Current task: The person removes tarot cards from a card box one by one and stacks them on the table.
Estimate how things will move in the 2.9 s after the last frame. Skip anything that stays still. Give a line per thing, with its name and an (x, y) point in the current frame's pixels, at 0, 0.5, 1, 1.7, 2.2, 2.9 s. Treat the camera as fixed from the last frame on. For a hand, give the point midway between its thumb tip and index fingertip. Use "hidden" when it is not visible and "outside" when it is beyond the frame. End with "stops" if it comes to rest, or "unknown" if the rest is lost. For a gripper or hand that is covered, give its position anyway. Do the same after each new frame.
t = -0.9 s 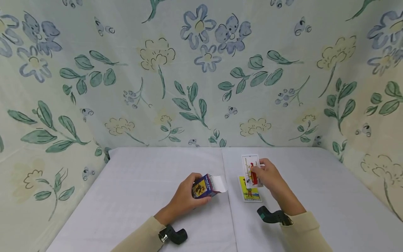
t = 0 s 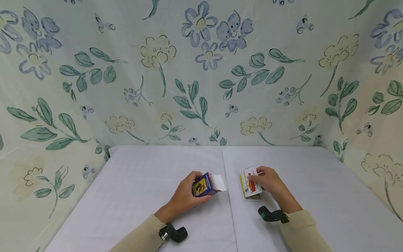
right hand: (255, 177) (254, 179) (256, 181) stops

